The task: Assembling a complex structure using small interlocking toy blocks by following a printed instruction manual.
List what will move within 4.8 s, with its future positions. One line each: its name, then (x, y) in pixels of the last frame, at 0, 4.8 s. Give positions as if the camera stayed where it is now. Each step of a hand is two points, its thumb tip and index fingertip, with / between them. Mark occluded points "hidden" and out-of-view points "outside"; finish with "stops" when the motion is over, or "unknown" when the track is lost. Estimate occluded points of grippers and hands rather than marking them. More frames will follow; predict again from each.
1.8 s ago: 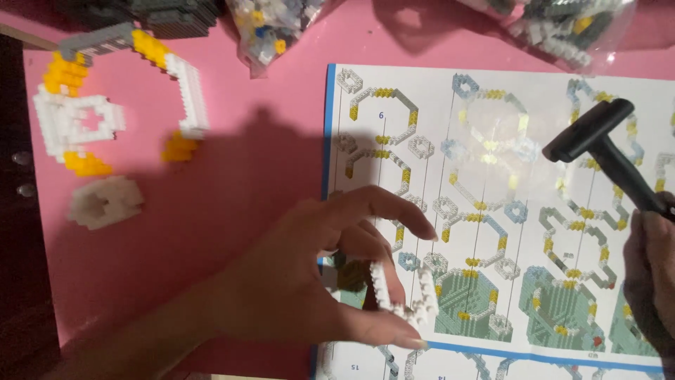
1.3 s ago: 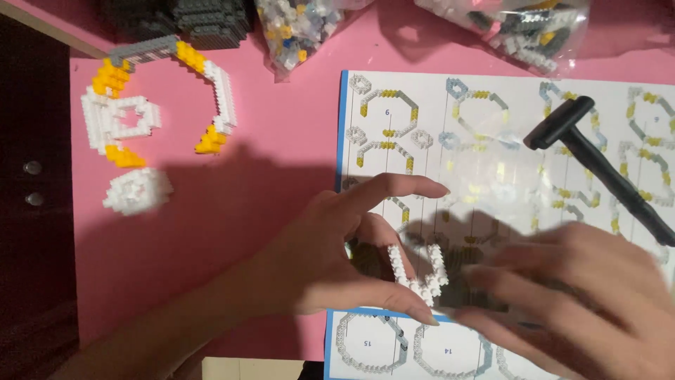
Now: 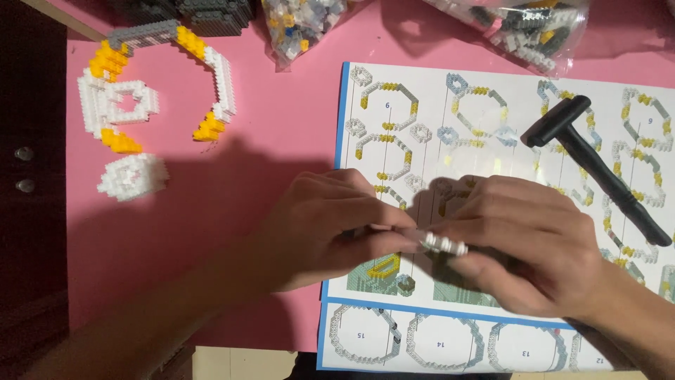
white U-shaped block assembly: (435, 242) (416, 193)
left hand: (411, 244)/(406, 232) (398, 204)/(395, 182)

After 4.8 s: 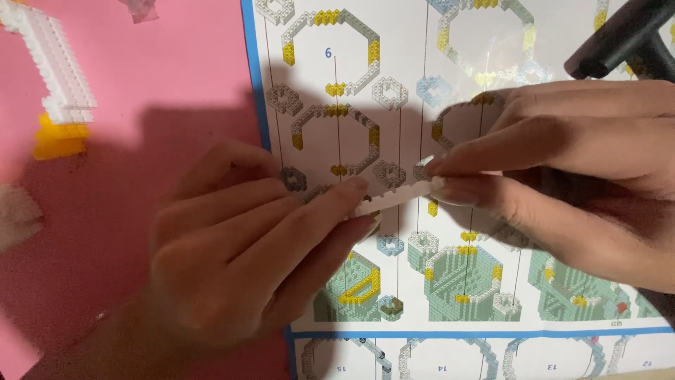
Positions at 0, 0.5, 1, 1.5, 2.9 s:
white U-shaped block assembly: (395, 197) (393, 210) (398, 217) (398, 220) (402, 224)
left hand: (369, 215)/(359, 185) (361, 219)/(351, 199) (365, 212)/(355, 196) (366, 219)/(358, 200) (365, 214)/(364, 180)

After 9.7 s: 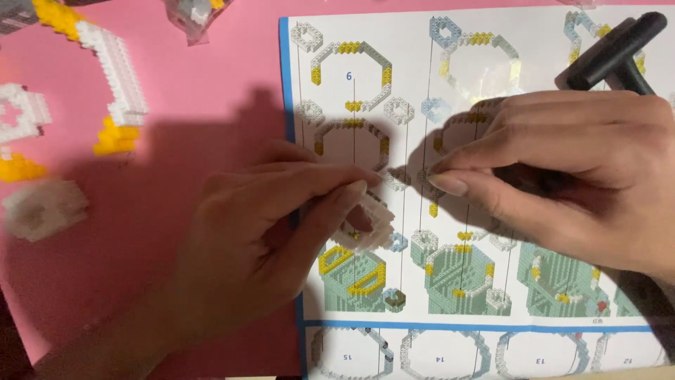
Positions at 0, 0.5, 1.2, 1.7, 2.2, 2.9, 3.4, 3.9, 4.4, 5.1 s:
white U-shaped block assembly: (365, 220) (367, 225) (392, 219) (437, 190) (445, 156) (448, 141) (449, 142) (447, 140) (445, 146) (450, 166)
left hand: (352, 195)/(370, 181) (366, 209)/(371, 181) (377, 213)/(399, 189) (438, 149)/(452, 152) (443, 226)/(455, 130) (434, 221)/(443, 125) (429, 209)/(442, 114) (425, 191)/(444, 89) (426, 192)/(446, 101) (433, 203)/(465, 126)
right hand: (441, 186)/(443, 176) (440, 191)/(428, 183) (413, 249)/(417, 197) (423, 226)/(442, 168) (447, 186)/(453, 130) (458, 179)/(463, 107) (460, 179)/(463, 105) (448, 175)/(467, 105) (476, 146)/(469, 149) (493, 159)/(476, 167)

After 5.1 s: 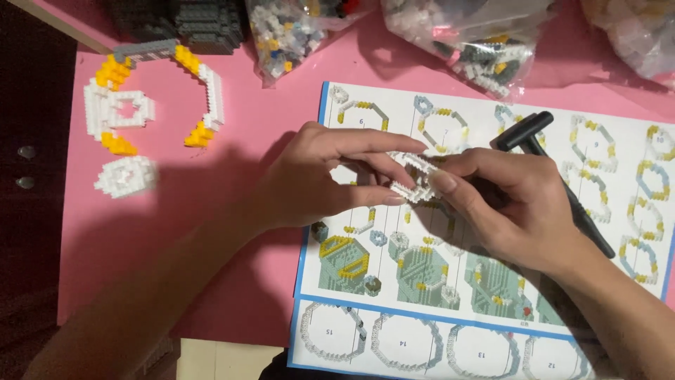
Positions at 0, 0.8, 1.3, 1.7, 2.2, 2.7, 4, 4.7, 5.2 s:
white U-shaped block assembly: (415, 177) (414, 181) (413, 179) (412, 186) (412, 195) (412, 202) stops
left hand: (401, 199)/(422, 150) (398, 205)/(422, 147) (394, 193)/(414, 148) (394, 200)/(415, 153) (394, 207)/(417, 163) (399, 211)/(423, 168) (397, 212)/(419, 169) (396, 226)/(420, 170) (396, 224)/(420, 174)
right hand: (441, 176)/(433, 185) (442, 177)/(433, 190) (433, 181)/(431, 190) (434, 180)/(430, 188) (431, 187)/(415, 187) (421, 185)/(420, 190) (430, 195)/(416, 192) (426, 193)/(425, 203) (427, 206)/(412, 194)

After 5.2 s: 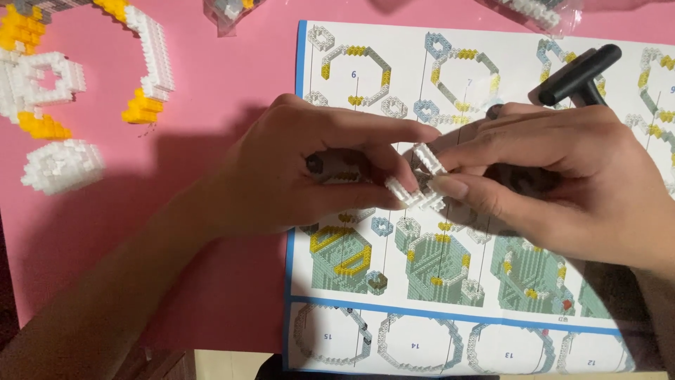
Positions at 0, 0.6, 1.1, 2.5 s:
right hand: (444, 184)/(423, 167) (436, 192)/(429, 174) (440, 188)/(436, 177) (436, 203)/(440, 179)

